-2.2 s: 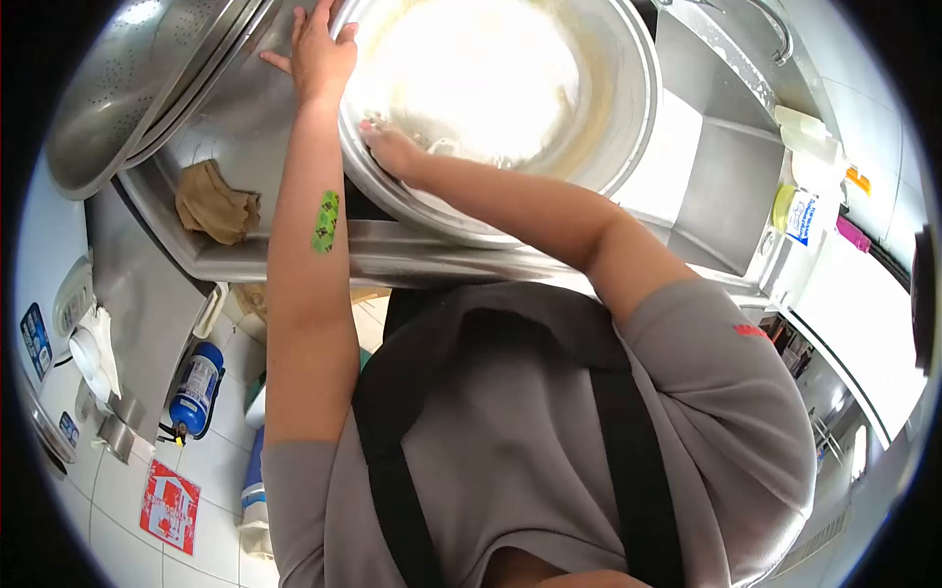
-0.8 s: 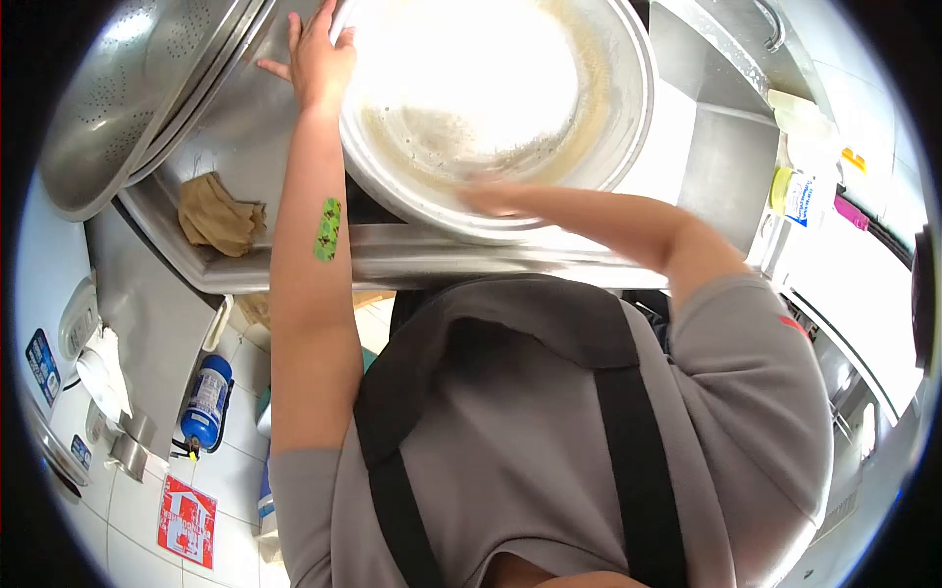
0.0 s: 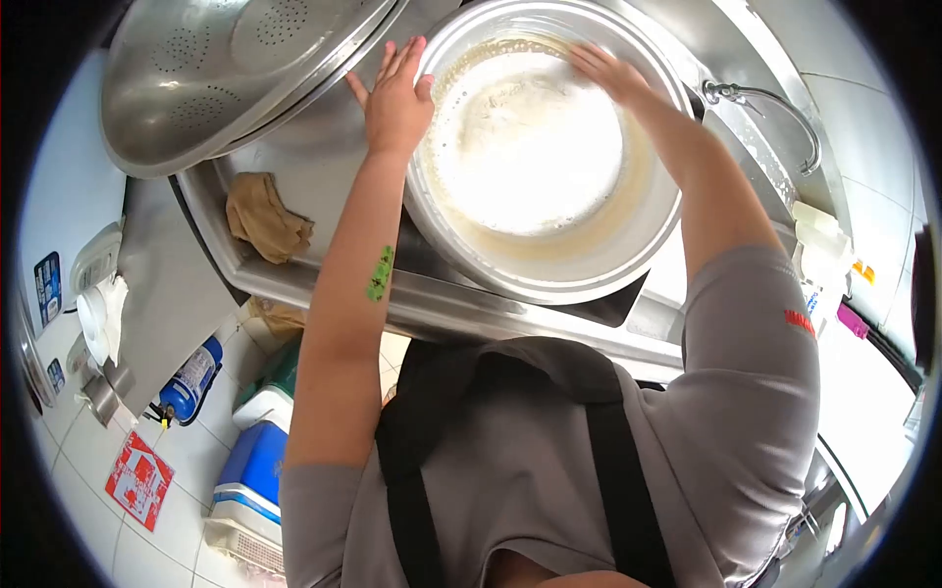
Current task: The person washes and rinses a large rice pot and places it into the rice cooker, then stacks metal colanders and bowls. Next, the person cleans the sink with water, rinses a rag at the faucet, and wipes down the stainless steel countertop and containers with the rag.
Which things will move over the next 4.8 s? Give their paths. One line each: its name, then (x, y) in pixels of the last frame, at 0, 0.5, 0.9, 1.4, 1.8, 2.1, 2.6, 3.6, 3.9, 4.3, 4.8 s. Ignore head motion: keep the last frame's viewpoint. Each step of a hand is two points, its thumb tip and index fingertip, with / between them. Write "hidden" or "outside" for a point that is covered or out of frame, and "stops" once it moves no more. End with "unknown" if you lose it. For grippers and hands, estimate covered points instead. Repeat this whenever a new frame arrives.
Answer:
large aluminum rice pot: (545, 150) (554, 144) (548, 137) (563, 161) (599, 191) (577, 160) (754, 289) (819, 372) (821, 379) (824, 387) (835, 365)
steel wool scrubber: hidden hidden hidden (552, 228) (705, 195) (720, 193) (738, 192) (831, 320) hidden hidden hidden
chrome swivel faucet: (777, 106) (777, 106) (777, 106) (777, 106) (777, 106) (798, 130) (808, 158) (808, 158) (808, 158) (780, 112) (766, 96)
left hand: (430, 76)/(427, 42) (435, 73)/(427, 40) (428, 67)/(423, 42) (436, 76)/(426, 47) (429, 168)/(405, 143) (433, 187)/(428, 188) (781, 377)/(756, 348) (872, 394)/(880, 376) (871, 393)/(883, 364) (864, 400)/(881, 369) (853, 396)/(883, 350)
right hand: (599, 83)/(567, 69) (461, 50)/(459, 46) (453, 84)/(460, 79) (563, 249)/(556, 236) (705, 194)/(703, 185) (767, 157)/(773, 137) (747, 181)/(741, 167) (827, 318)/(834, 313) (818, 254)/(817, 242) (781, 154)/(772, 138) (724, 88)/(720, 110)

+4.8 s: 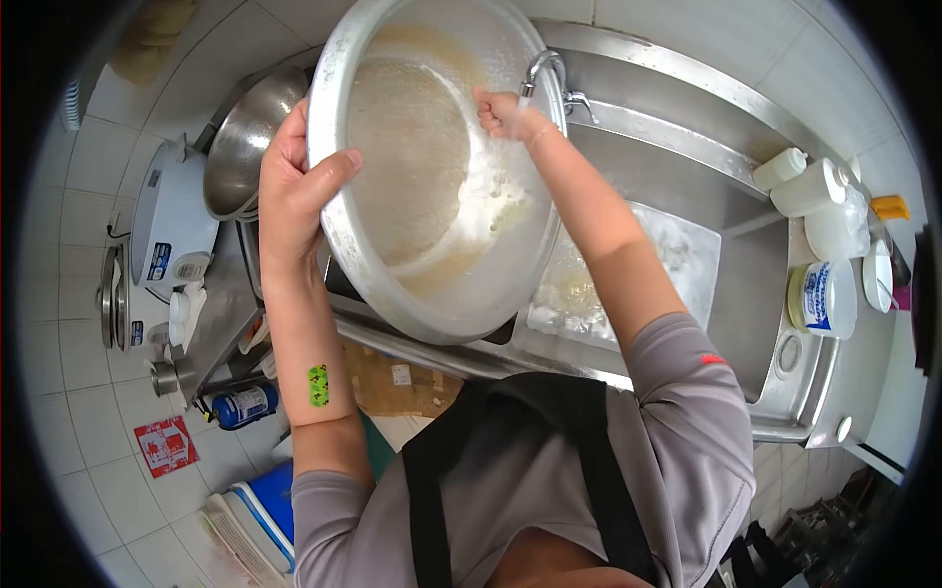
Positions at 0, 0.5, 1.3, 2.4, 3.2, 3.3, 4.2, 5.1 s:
large aluminum rice pot: (434, 165) (411, 181) (500, 310) (638, 281) (412, 163) (409, 158) (392, 164) (398, 166)
left hand: (355, 152)/(349, 97) (338, 158)/(335, 107) (604, 232)/(588, 172) (834, 249)/(797, 238) (317, 100)/(296, 111) (308, 104)/(296, 114) (271, 144)/(283, 152) (267, 138)/(287, 139)
right hand: (476, 94)/(483, 110) (449, 209)/(438, 215) (568, 198)/(563, 185) (652, 252)/(645, 236) (474, 70)/(483, 93) (462, 71)/(474, 93) (350, 55)/(316, 60) (440, 224)/(445, 226)

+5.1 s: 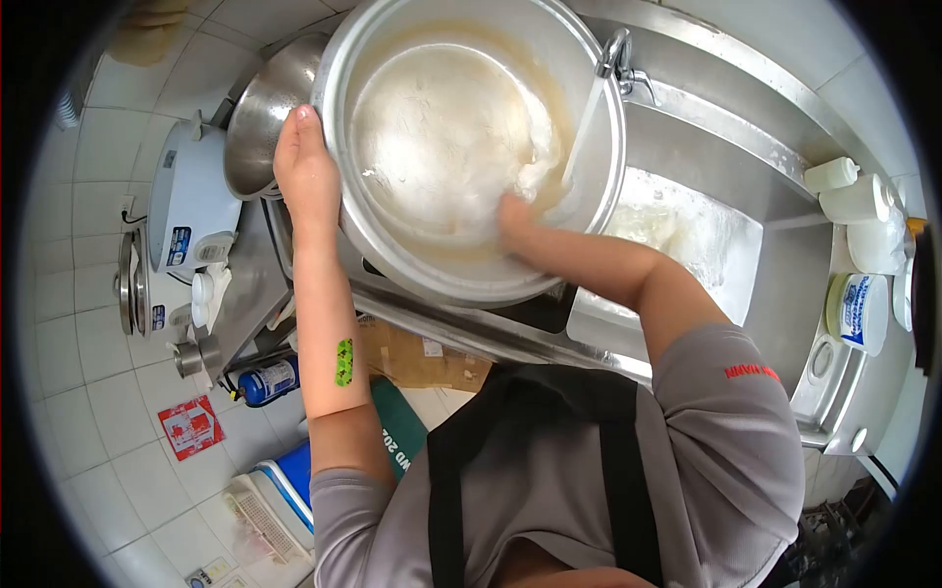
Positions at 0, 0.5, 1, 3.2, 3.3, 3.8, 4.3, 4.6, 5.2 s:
large aluminum rice pot: (468, 147) (459, 155) (465, 163) (591, 258) (563, 225) (490, 171) (483, 151) (473, 150) (454, 166)
left hand: (305, 112)/(328, 112) (308, 133)/(327, 142) (291, 137)/(319, 131) outside outside (337, 51)/(340, 52) (331, 60)/(340, 61) (307, 70)/(323, 71) (309, 108)/(322, 108)
right hand: (491, 202)/(495, 204) (488, 38)/(491, 42) (445, 217)/(437, 221) (616, 157)/(606, 149) (610, 111)/(595, 112) (559, 83)/(565, 88) (571, 127)/(560, 100) (467, 207)/(461, 213) (546, 27)/(537, 34)

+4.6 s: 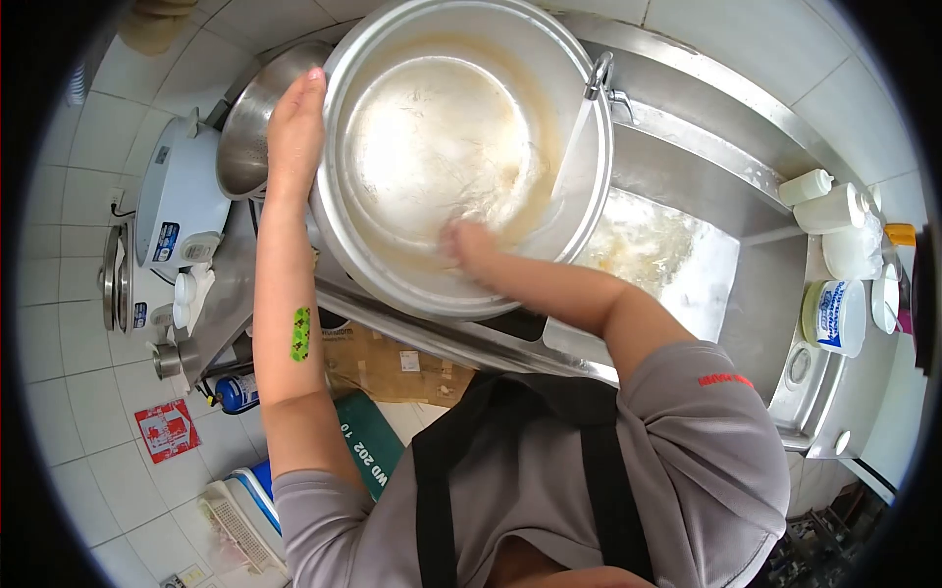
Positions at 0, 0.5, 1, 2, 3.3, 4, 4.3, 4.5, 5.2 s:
large aluminum rice pot: (459, 156) (451, 165) (451, 169) (453, 176) (529, 217) (699, 187) (681, 209) (635, 170) (429, 239)
left hand: (316, 71)/(328, 74) (313, 107)/(324, 109) (293, 101)/(310, 101) (273, 80)/(334, 84) (726, 88)/(675, 71) (836, 169)/(819, 152) (842, 188)/(824, 157) (854, 212)/(838, 190) (653, 456)/(652, 439)
right hand: (449, 217)/(443, 223) (533, 47)/(524, 54) (433, 236)/(427, 240) (524, 202)/(519, 191) (638, 105)/(638, 102) unknown

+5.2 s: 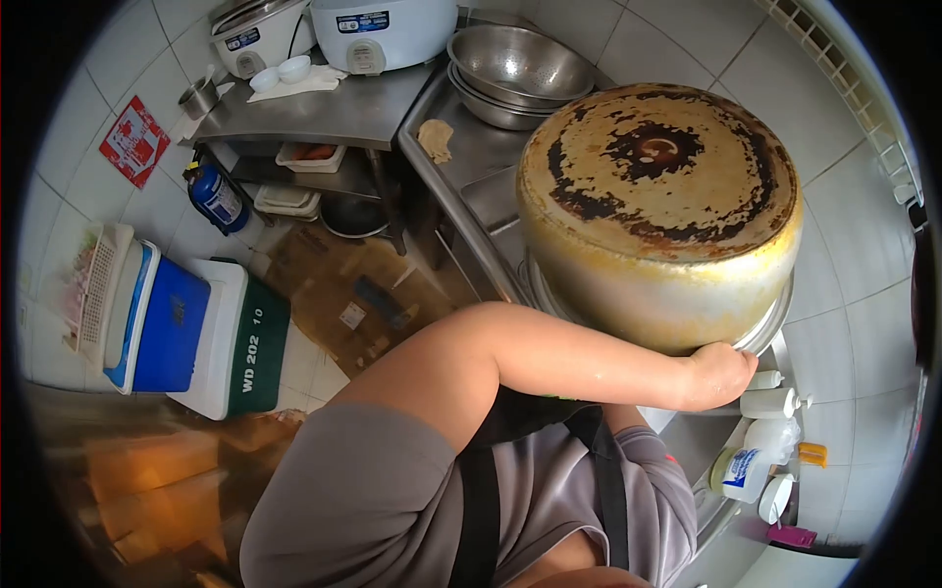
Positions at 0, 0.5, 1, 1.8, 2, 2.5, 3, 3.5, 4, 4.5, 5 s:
large aluminum rice pot: (658, 220) (622, 165) (240, 146) outside outside outside (396, 2) (397, 11) stops
steel rice cooker lid: (247, 12) (247, 12) (247, 12) (247, 12) (247, 12) (247, 12) (247, 12) outside outside outside outside
left hand: (724, 378)/(734, 359) (736, 312)/(746, 253) (94, 133)/(102, 132) unknown

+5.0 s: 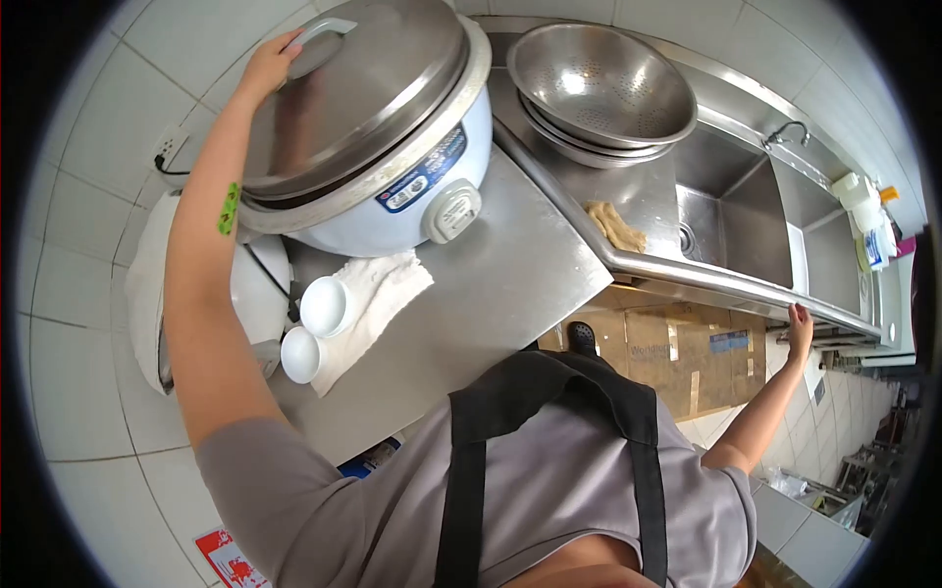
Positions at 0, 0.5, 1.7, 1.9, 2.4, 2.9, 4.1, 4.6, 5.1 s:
steel rice cooker lid: (350, 91) (399, 87) (421, 62) stops
perforated steel colander: (601, 84) (601, 84) (794, 99) (791, 107) (718, 66) (596, 71) (748, 107) (755, 126) (665, 117)
steel mixing bowl: hidden hidden (647, 103) (661, 106) (722, 51) (677, 109) hidden hidden (678, 118)
wide steel bowl: (596, 154) (596, 154) (596, 154) (596, 154) (596, 154) (596, 154) (716, 102) (720, 119) (653, 109)
left hand: (299, 45)/(304, 31) (369, 29)/(375, 7) (667, 153)/(656, 148) (677, 112)/(658, 108) (719, 2)/(698, 5) (683, 95)/(666, 94) (724, 139)/(723, 138) (738, 156)/(740, 155) (621, 141)/(614, 144)
right hand: (790, 301)/(796, 297) (740, 170)/(730, 173) (833, 101)/(831, 100) (831, 104)/(830, 106) (775, 47)/(770, 43) (678, 96)/(677, 99) (826, 104)/(822, 69) (832, 129)/(831, 96) (738, 104)/(737, 95)

